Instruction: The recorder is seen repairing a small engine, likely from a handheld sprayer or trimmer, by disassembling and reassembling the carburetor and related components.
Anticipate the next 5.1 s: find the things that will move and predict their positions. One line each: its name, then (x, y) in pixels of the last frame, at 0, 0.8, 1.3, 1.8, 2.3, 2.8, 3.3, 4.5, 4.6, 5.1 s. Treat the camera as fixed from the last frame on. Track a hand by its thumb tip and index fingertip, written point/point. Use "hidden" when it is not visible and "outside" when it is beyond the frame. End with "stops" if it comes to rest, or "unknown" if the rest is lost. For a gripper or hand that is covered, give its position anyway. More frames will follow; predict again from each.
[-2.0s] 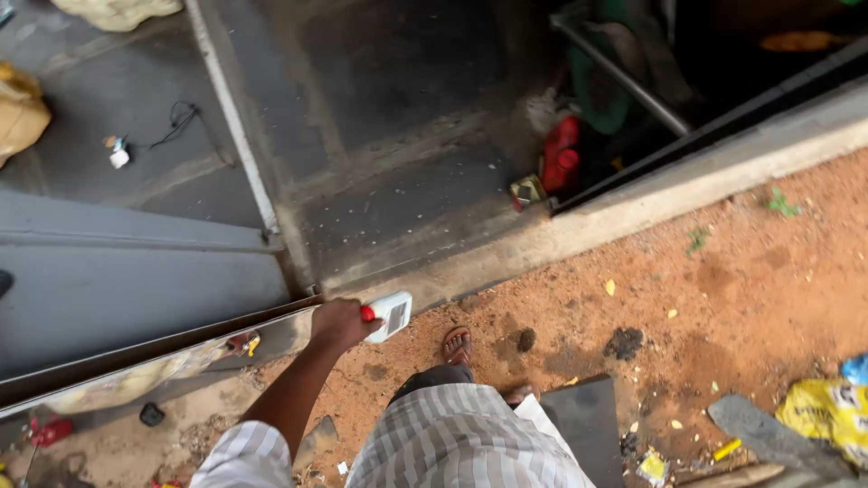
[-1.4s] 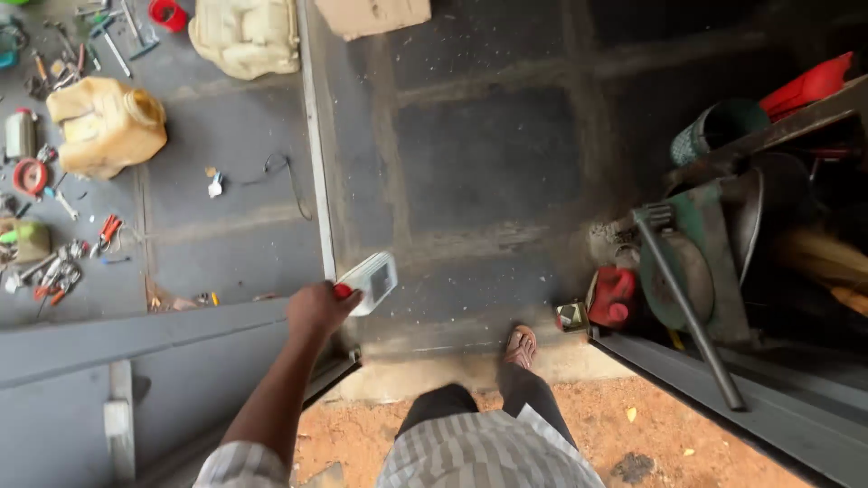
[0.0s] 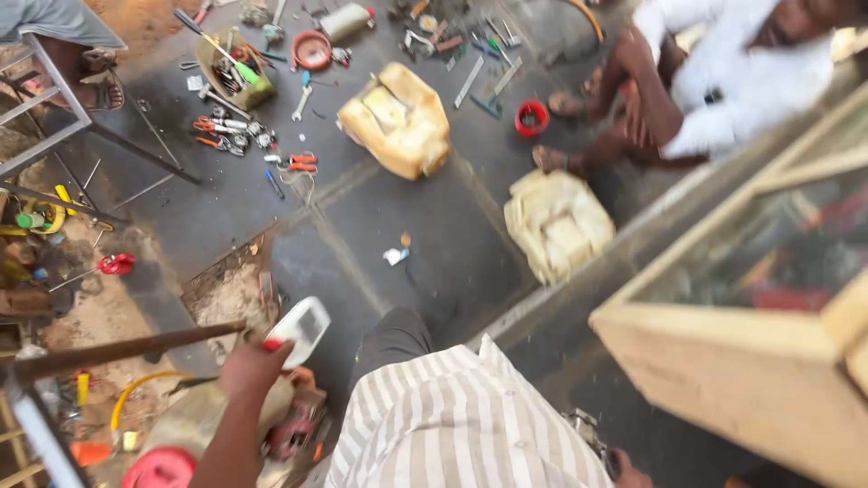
white oil bottle with red cap: (298, 332) (252, 101) (250, 48) (259, 25) outside outside outside stops
slim olive oil bottle with red cap: (346, 22) (346, 22) (346, 22) (346, 22) (346, 22) (346, 22) (346, 22) (346, 22) (346, 22) (355, 37)
small engine with red cover and pump: (591, 441) (550, 163) (535, 50) outside outside outside stops
left hand: (296, 347)/(266, 353) (247, 112)/(222, 131) (243, 42)/(241, 48) (242, 33)/(233, 28) outside outside outside outside outside (368, 34)/(356, 23)
right hand: (600, 461)/(620, 427) (559, 166)/(572, 152) (538, 56)/(551, 44) outside outside (477, 8)/outside outside outside outside (454, 74)/(463, 67)

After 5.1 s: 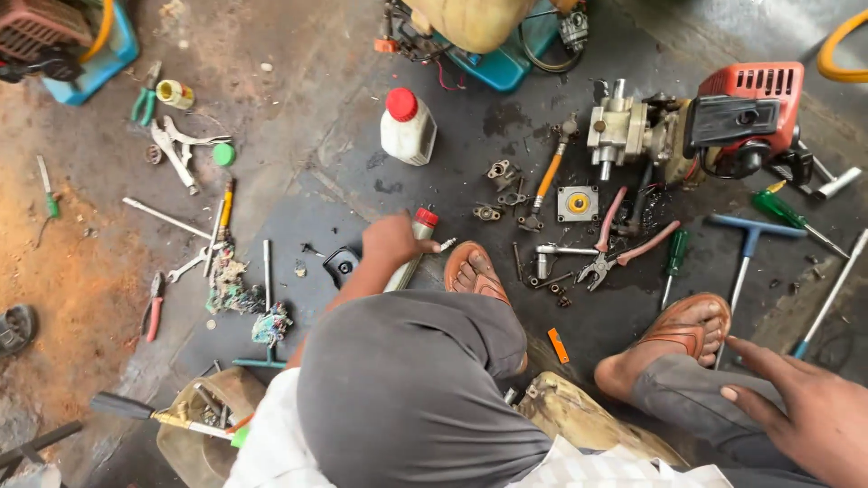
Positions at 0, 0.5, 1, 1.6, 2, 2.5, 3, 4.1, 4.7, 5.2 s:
slim olive oil bottle with red cap: (410, 258) (394, 256) (368, 191) stops
black rubber seal rings: hidden hidden hidden (163, 236) (410, 276) (729, 327) (697, 311) (736, 321) hidden hidden
left hand: (435, 252)/(401, 223) (404, 219)/(376, 213) (373, 194)/(329, 185) (114, 215)/(151, 207) (569, 324)/(583, 294) (652, 261)/(719, 290) (633, 268)/(686, 282) (676, 279)/(704, 272) (615, 244)/(637, 245) (523, 206)/(520, 208)
right hand: (727, 392)/(737, 340) (705, 367)/(716, 316) (698, 363)/(700, 308) (699, 371)/(700, 313) (716, 366)/(711, 315) (727, 347)/(737, 318) (696, 330)/(709, 316) (704, 330)/(716, 315) (864, 303)/outside (832, 298)/(849, 301)

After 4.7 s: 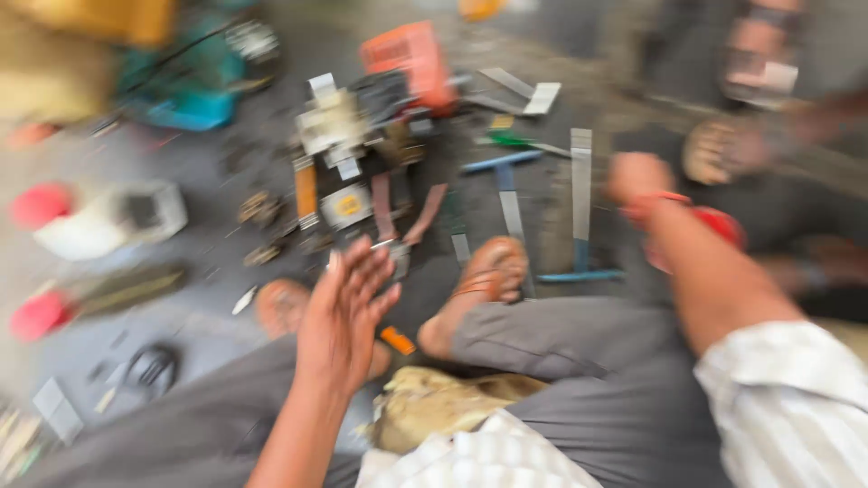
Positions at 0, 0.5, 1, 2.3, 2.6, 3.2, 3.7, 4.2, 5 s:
flanged metal cylinder housing: hidden hidden hidden (393, 334) (402, 320) (382, 339) (375, 346) (395, 336) (340, 335)
small oval metal flange: hidden hidden hidden (414, 338) (425, 317) (469, 228) (478, 231) (475, 233) (471, 236)
dark green-handled screwdriver: (457, 228) (457, 228) (457, 228) (457, 228) (457, 228) (457, 228) (457, 228) (440, 202) (375, 373)
left hand: (330, 261)/(369, 245) (265, 246)/(275, 244) (261, 264)/(237, 244) (414, 352)/(408, 306) (421, 340)/(417, 296) (357, 320)/(374, 307) (352, 329)/(365, 315) (374, 319)/(386, 311) (323, 306)/(347, 310)
right hand: (615, 188)/(623, 188) (606, 188)/(619, 185) (605, 174)/(625, 167) (426, 354)/(412, 336) (427, 338)/(429, 326) (465, 234)/(477, 231) (487, 236)/(490, 235) (444, 211)/(461, 176) (413, 372)/(385, 344)

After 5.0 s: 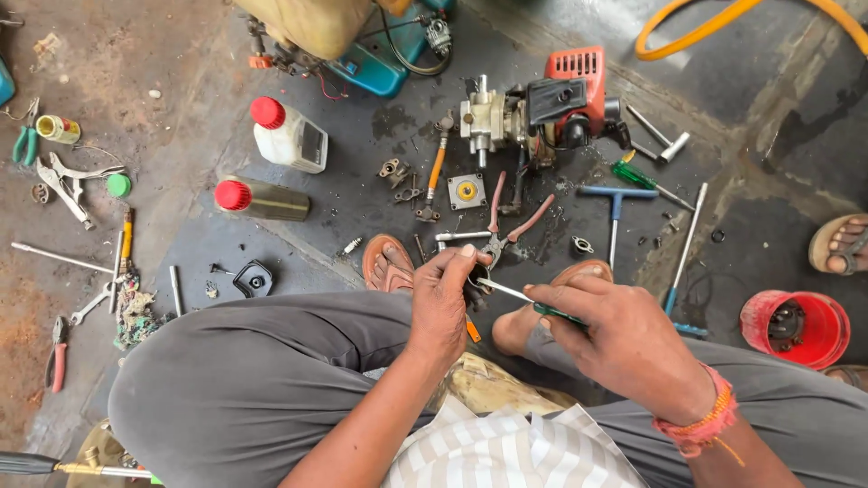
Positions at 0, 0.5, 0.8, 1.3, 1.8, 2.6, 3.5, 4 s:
flanged metal cylinder housing: (473, 282) (485, 286) (474, 281) (474, 280) (502, 259) (511, 286) (513, 310) (522, 307)
dark green-handled screwdriver: (540, 305) (528, 298) (538, 292) (527, 286) (546, 278) (447, 269) stops
worn black rubber seal: hidden hidden hidden hidden (508, 247) (537, 266) stops
left hand: (467, 251)/(486, 262) (487, 254)/(496, 267) (472, 238)/(483, 259) (466, 234)/(483, 254) (518, 266)/(513, 238) (541, 286)/(538, 246) (517, 274)/(539, 261) (542, 288)/(545, 255)
right hand: (552, 326)/(533, 293) (537, 335)/(522, 298) (553, 333)/(526, 294) (539, 312)/(523, 280) (537, 296)/(531, 269) (554, 273)/(539, 271) (566, 268)/(545, 270) (550, 274)/(539, 272)

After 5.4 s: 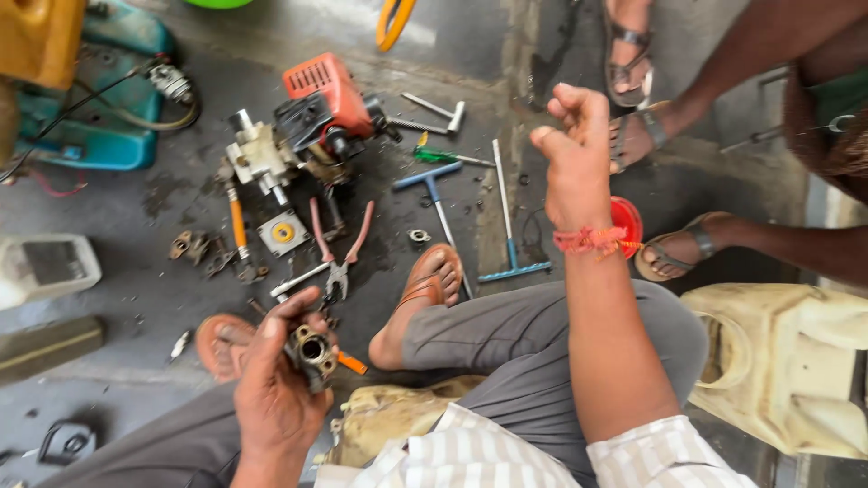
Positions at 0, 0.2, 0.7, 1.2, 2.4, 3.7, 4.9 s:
flanged metal cylinder housing: (311, 357) (313, 350) (314, 349) (311, 340) (327, 343) (331, 379) (340, 353)
black rubber seal rings: hidden hidden hidden (646, 164) hidden (355, 304) (355, 313)
left hand: (271, 321)/(312, 296) (270, 321)/(308, 297) (271, 325)/(303, 306) (280, 311)/(311, 296) (289, 318)/(318, 305) (314, 325)/(322, 319) (307, 308)/(341, 315)
right hand: (545, 126)/(551, 105) (552, 126)/(572, 109) (697, 153)/(646, 131) (690, 170)/(648, 129) (507, 199)/(512, 188) (362, 303)/(352, 289) (354, 345)/(361, 309)

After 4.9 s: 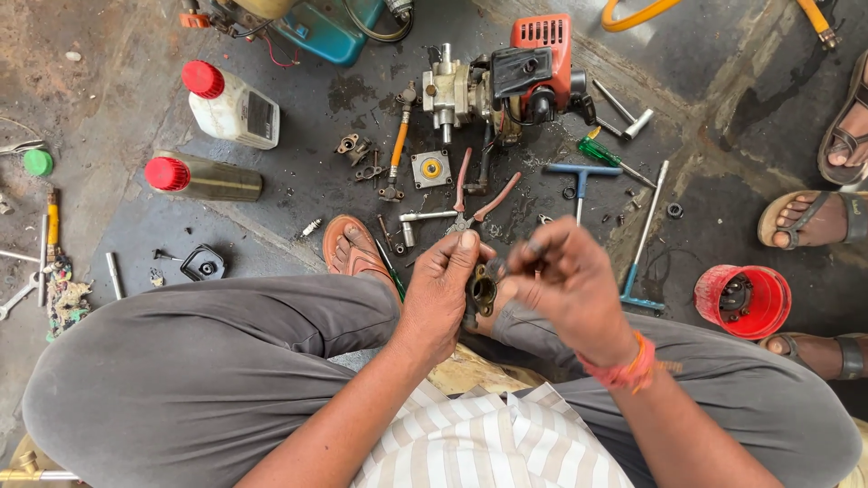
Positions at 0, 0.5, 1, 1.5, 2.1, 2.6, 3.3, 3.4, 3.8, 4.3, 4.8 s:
flanged metal cylinder housing: (480, 291) (476, 286) (473, 288) (487, 296) (497, 297) (477, 281) (480, 287) (483, 290) (484, 290) (490, 286) (471, 292)
black rubber seal rings: (522, 260) (484, 284) (493, 282) (519, 243) (513, 252) (497, 266) hidden hidden hidden hidden hidden
left hand: (470, 237)/(492, 258) (466, 232)/(482, 257) (461, 233)/(474, 249) (480, 241)/(490, 254) (496, 246)/(498, 253) (459, 232)/(474, 245) (472, 238)/(479, 250) (475, 242)/(480, 249) (479, 244)/(488, 246) (480, 238)/(488, 243) (463, 248)/(471, 256)
right hand: (507, 289)/(530, 259) (495, 306)/(495, 293) (491, 300)/(498, 285) (495, 298)/(515, 254) (499, 300)/(508, 257) (508, 285)/(501, 267) (488, 298)/(499, 278) (486, 297)/(491, 278) (482, 295)/(476, 280) (505, 278)/(494, 245) (540, 237)/(551, 221)

